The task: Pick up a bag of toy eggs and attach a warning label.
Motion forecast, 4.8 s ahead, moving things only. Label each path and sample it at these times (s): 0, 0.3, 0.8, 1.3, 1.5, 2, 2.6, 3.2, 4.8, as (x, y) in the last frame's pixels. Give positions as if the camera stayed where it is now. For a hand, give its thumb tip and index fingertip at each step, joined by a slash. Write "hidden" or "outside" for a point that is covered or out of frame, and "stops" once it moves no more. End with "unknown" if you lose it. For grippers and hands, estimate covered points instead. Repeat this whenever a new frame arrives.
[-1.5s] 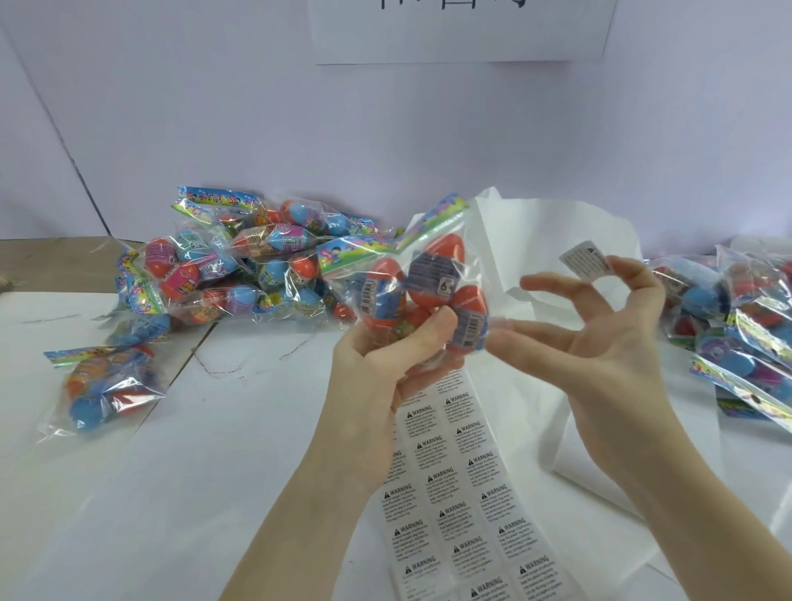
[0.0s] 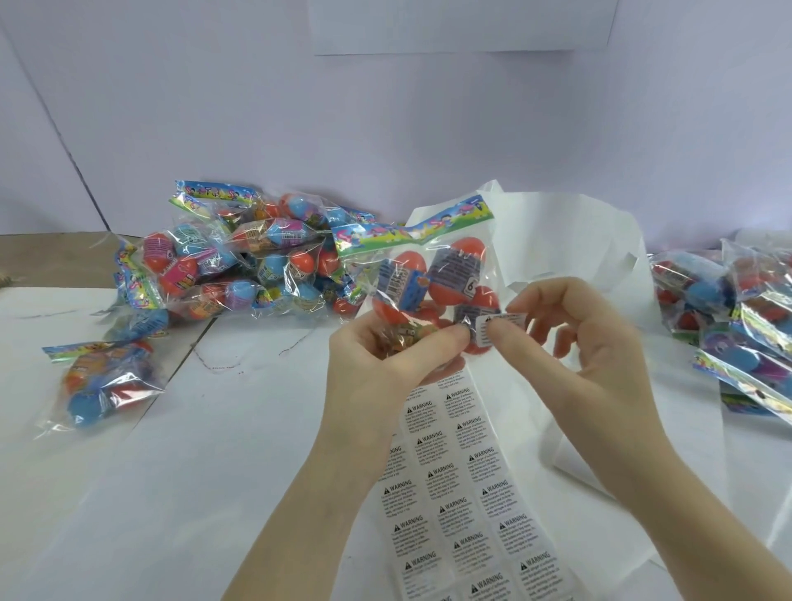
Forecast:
bag of red toy eggs: (427, 283) (426, 286) (416, 278) (437, 291) (433, 291) (432, 288) (446, 274) (484, 290) (681, 347)
small white warning label: (497, 328) (497, 323) (482, 311) (498, 329) (490, 330) (494, 327) hidden hidden hidden
left hand: (474, 336)/(471, 317) (479, 334)/(476, 311) (483, 318)/(462, 303) (482, 327)/(487, 314) (480, 329)/(485, 316) (480, 326)/(481, 314) (495, 311)/(477, 280) (470, 325)/(482, 291) (250, 317)/(212, 319)
right hand: (485, 330)/(505, 326) (479, 331)/(499, 319) (509, 298)/(522, 247) (517, 289)/(465, 327) (490, 304)/(455, 327) (493, 311)/(458, 330) (438, 372)/(434, 316) (463, 367)/(467, 325) (456, 376)/(463, 316)

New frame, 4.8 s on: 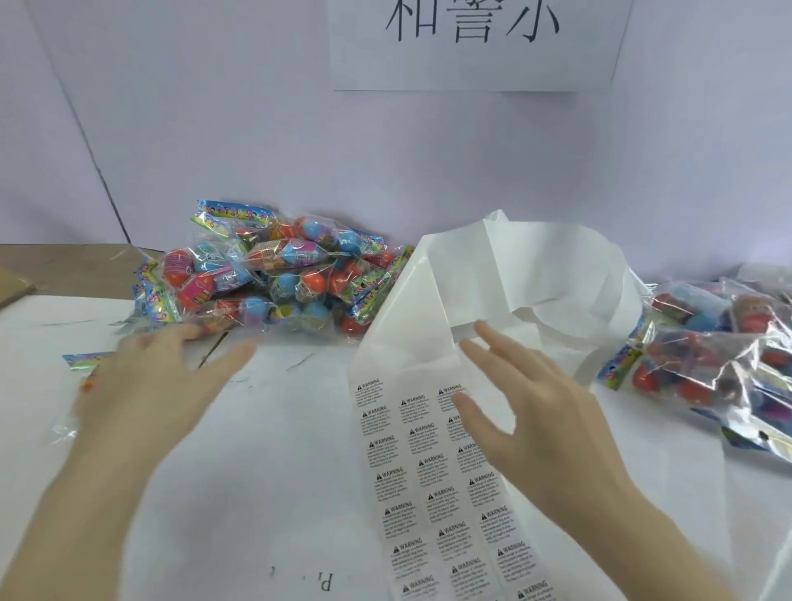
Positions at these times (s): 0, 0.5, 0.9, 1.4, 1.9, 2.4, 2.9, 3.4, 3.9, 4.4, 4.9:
bag of red and blue toy eggs: (87, 382) (135, 365) (209, 357) (482, 329) (468, 354) (473, 357) (522, 315) (443, 314) (465, 364) (445, 316) (439, 310)
left hand: (263, 335)/(225, 333) (164, 379)/(138, 380) unknown
right hand: (458, 399)/(467, 341) (437, 426)/(439, 396) (445, 390)/(420, 356) (482, 374)/(478, 334) (482, 369)/(476, 316) (497, 359)/(466, 368) (496, 334)/(511, 329) (484, 359)/(493, 314) (490, 398)/(467, 388) (468, 381)/(467, 328) (514, 348)/(520, 304)

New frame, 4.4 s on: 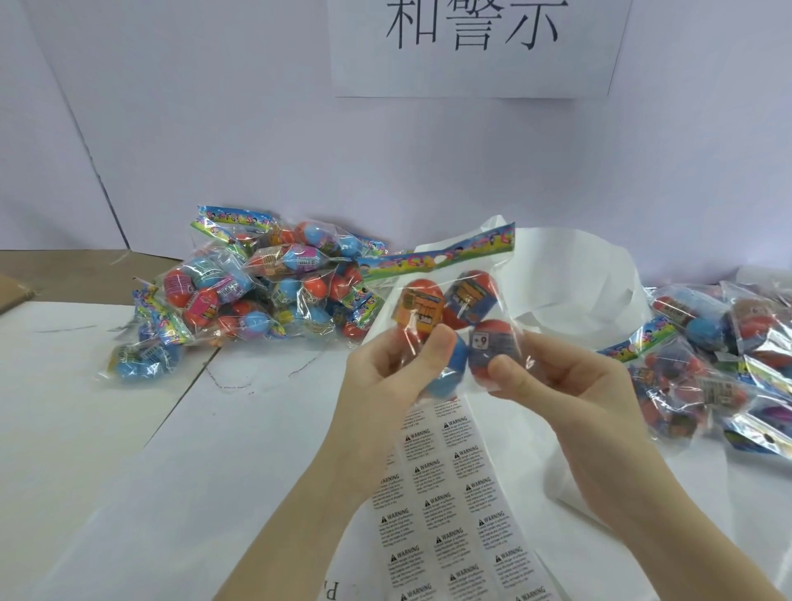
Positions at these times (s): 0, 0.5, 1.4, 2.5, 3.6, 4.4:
bag of red and blue toy eggs: (454, 322) (448, 316) (451, 318) (457, 330) (458, 326) (475, 335)
left hand: (460, 332)/(476, 341) (456, 331)/(469, 330) (451, 338)/(459, 337) (461, 351)/(466, 344) (457, 339)/(474, 341) (474, 330)/(481, 348)
right hand: (474, 387)/(472, 333) (519, 353)/(524, 310) (508, 349)/(532, 339) (509, 333)/(525, 356) (521, 338)/(526, 321) (516, 342)/(474, 345)

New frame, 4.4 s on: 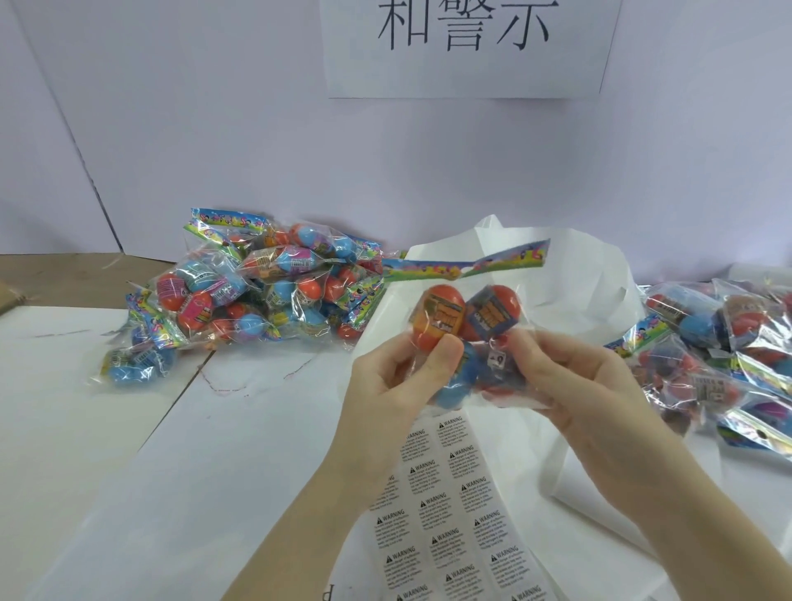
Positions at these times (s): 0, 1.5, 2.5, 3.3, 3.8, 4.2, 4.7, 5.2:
bag of red and blue toy eggs: (468, 335) (531, 301) (441, 329) (441, 333) (439, 333) (436, 332) (433, 321) (340, 298)
left hand: (466, 330)/(475, 347) (421, 332)/(428, 316) (470, 355)/(475, 337) (461, 356)/(473, 348) (457, 354)/(469, 343) (452, 353)/(469, 338) (484, 348)/(455, 333) (369, 302)/(360, 291)
right hand: (508, 341)/(467, 345) (557, 319)/(529, 321) (523, 347)/(512, 322) (500, 354)/(503, 344) (521, 341)/(512, 342) (524, 335)/(516, 345) (487, 355)/(477, 340) (446, 398)/(481, 327)

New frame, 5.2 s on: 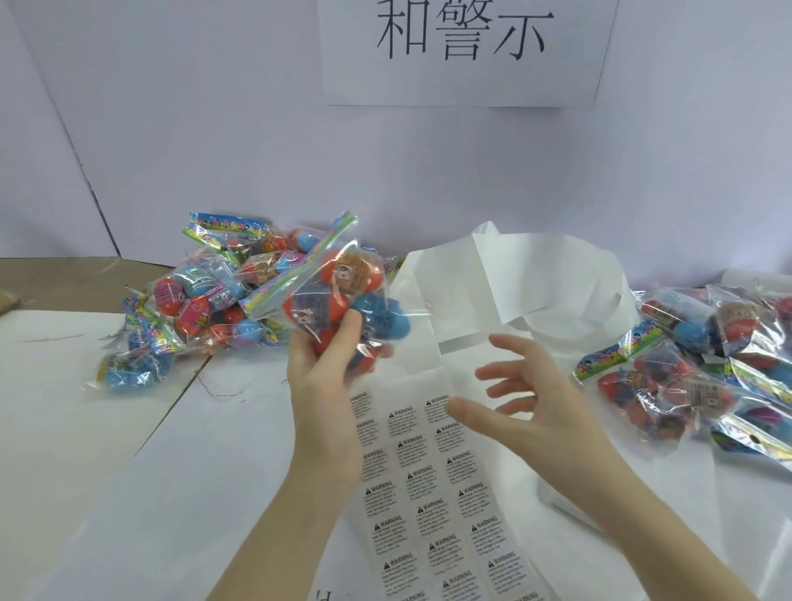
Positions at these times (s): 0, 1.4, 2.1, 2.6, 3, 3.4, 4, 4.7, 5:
bag of red and blue toy eggs: (339, 304) (405, 334) (415, 336) (403, 329) (413, 334) (415, 337) (423, 342) (395, 332) (402, 336)
long sheet of warning labels: (428, 488) (495, 476) (494, 479) (496, 480) (493, 482) (495, 484) (492, 486) (508, 472) (508, 472)
small white warning label: hidden (467, 387) (467, 387) (467, 387) (462, 374) (464, 384) (470, 390) (479, 379) (520, 325)
left hand: (367, 307)/(359, 297) (405, 337)/(441, 332) (414, 337)/(455, 332) (403, 330)/(446, 318) (412, 334)/(453, 320) (421, 341)/(447, 333) (427, 347)/(473, 341) (404, 335)/(405, 328) (432, 344)/(417, 329)
right hand: (444, 403)/(478, 333) (459, 393)/(458, 360) (475, 372)/(476, 374) (477, 369)/(483, 379) (467, 375)/(473, 360) (464, 379)/(460, 368) (475, 374)/(479, 382) (440, 414)/(478, 376) (468, 358)/(520, 322)

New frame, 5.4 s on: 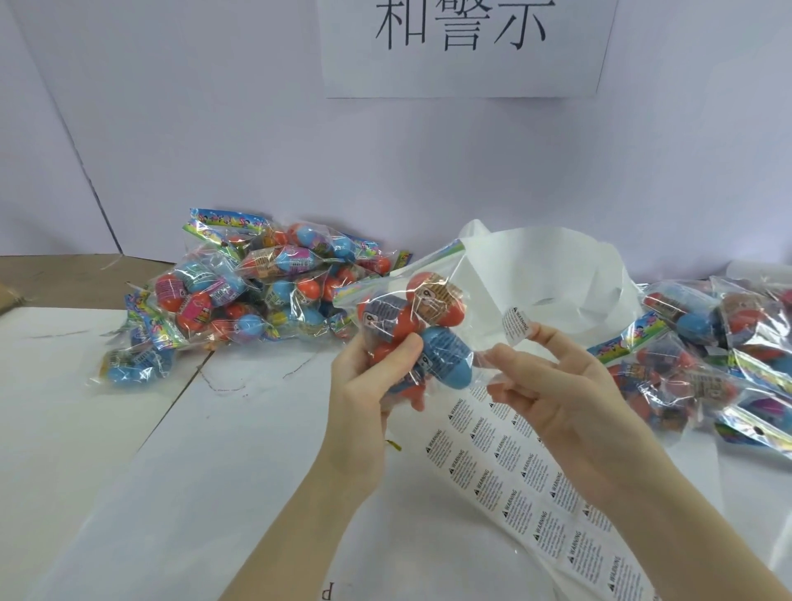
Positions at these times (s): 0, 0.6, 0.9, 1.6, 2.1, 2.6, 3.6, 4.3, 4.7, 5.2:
bag of red and blue toy eggs: (412, 332) (430, 340) (418, 336) (419, 331) (421, 329) (439, 335) (442, 339) (512, 319) (694, 303) (694, 303)
small white warning label: (515, 326) (549, 305) (532, 304) (482, 369) (481, 364) (484, 387) (480, 380) (512, 328) hidden hidden
left hand: (423, 341)/(442, 336) (458, 351)/(451, 347) (442, 348)/(438, 341) (439, 341)/(433, 337) (445, 342)/(440, 334) (490, 371)/(464, 345) (480, 383)/(456, 360) (379, 300)/(433, 333) (348, 295)/(337, 294) (348, 285)/(278, 221)
right hand: (505, 365)/(500, 328) (523, 337)/(555, 309) (542, 318)/(549, 305) (474, 370)/(490, 374) (462, 372)/(490, 347) (486, 354)/(448, 354) (489, 360)/(464, 357) (528, 333)/(505, 340) (454, 385)/(497, 282) (457, 397)/(458, 342)

